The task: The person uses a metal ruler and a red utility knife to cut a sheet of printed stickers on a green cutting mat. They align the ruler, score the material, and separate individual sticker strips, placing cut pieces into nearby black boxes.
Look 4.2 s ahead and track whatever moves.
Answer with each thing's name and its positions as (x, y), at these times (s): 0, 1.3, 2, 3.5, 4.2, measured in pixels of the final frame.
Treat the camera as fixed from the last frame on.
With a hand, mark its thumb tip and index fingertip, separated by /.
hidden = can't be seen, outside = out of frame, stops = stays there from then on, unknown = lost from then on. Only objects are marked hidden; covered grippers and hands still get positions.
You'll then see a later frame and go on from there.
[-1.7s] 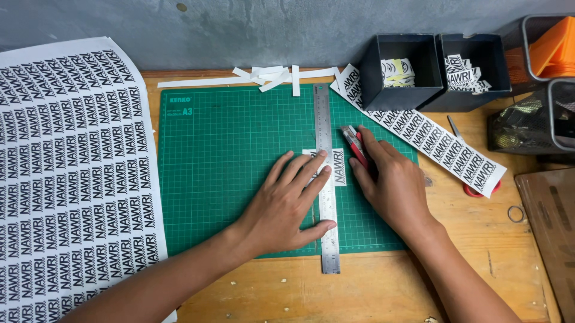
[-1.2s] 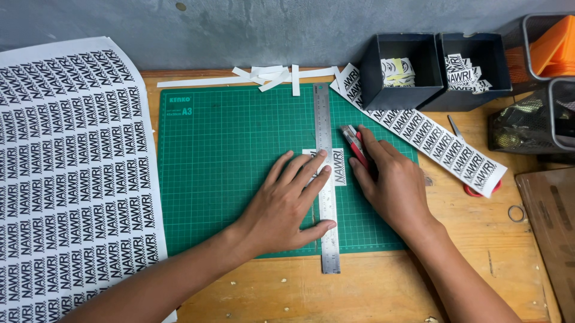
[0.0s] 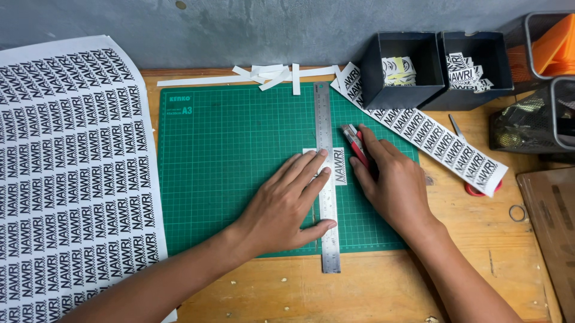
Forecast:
red utility knife: (357, 146) (357, 146) (357, 146) (342, 166) (347, 208)
right hand: (355, 161)/(360, 128) (355, 162)/(360, 128) (354, 162)/(362, 127) (352, 186)/(347, 151) (353, 232)/(352, 192)

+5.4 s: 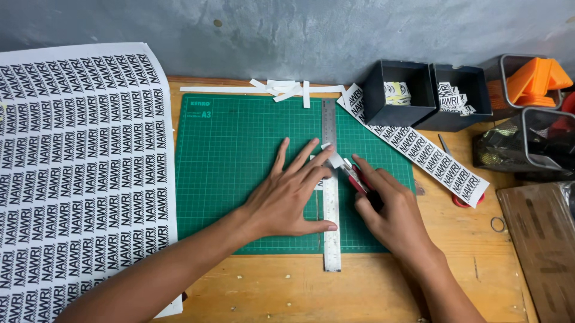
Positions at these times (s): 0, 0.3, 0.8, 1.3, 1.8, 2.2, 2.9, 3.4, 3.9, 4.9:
red utility knife: (357, 181) (362, 174) (362, 179) (361, 183) (395, 165) (450, 158) (422, 157) (367, 175) stops
short NAWRI sticker strip: (319, 178) (319, 178) (319, 178) (319, 178) (319, 178) (319, 178) (319, 178) (327, 174) (330, 170) (347, 185)
single NAWRI sticker: (332, 156) (333, 144) (335, 148) (336, 149) (371, 127) (457, 103) (450, 97) (450, 97) (450, 97) hidden
left hand: (339, 231)/(329, 178) (342, 229)/(337, 148) (334, 221)/(334, 151) (335, 217)/(338, 153) (326, 220)/(345, 193) (425, 175)/(466, 111) (400, 175)/(422, 125) (337, 211)/(341, 167) (339, 216)/(338, 171) (341, 226)/(338, 178)
right hand: (359, 197)/(353, 157) (366, 193)/(367, 153) (364, 197)/(362, 156) (368, 198)/(349, 164) (389, 187)/(388, 143) (444, 165)/(453, 124) (421, 171)/(422, 130) (368, 193)/(368, 151) (367, 192)/(366, 152) (352, 191)/(367, 151)

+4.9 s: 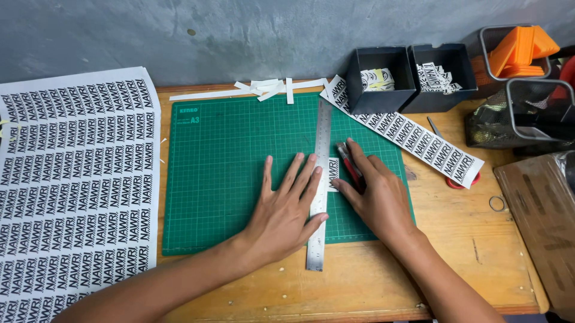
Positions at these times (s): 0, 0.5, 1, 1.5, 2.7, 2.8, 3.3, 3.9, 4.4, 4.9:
left hand: (327, 215)/(321, 168) (331, 207)/(322, 159) stops

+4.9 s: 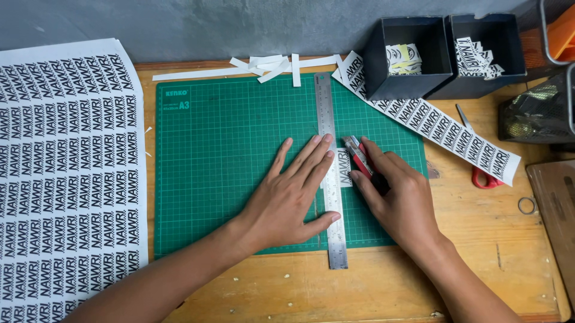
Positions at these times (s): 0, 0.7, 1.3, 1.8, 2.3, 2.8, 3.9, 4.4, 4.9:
left hand: (340, 216)/(334, 154) (340, 216)/(333, 155) (340, 216)/(333, 156) (341, 216)/(334, 158) (341, 216)/(335, 162) stops

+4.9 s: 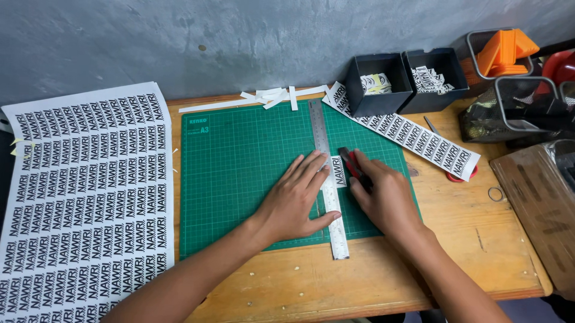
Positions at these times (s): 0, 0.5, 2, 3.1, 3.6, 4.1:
red utility knife: (353, 167) (339, 171) (346, 162) (325, 164) (360, 152) (428, 109)
single NAWRI sticker: hidden hidden (289, 122) (306, 152) (342, 121) (430, 80)
left hand: (340, 215)/(329, 170) (336, 217)/(328, 170) (311, 171)/(292, 123) (295, 157)/(308, 135) (312, 199)/(318, 144) (406, 138)/(434, 72)
right hand: (354, 180)/(356, 152) (347, 187)/(344, 156) (348, 179)/(345, 148) (328, 177)/(320, 139) (356, 155)/(345, 122) (426, 119)/(431, 86)

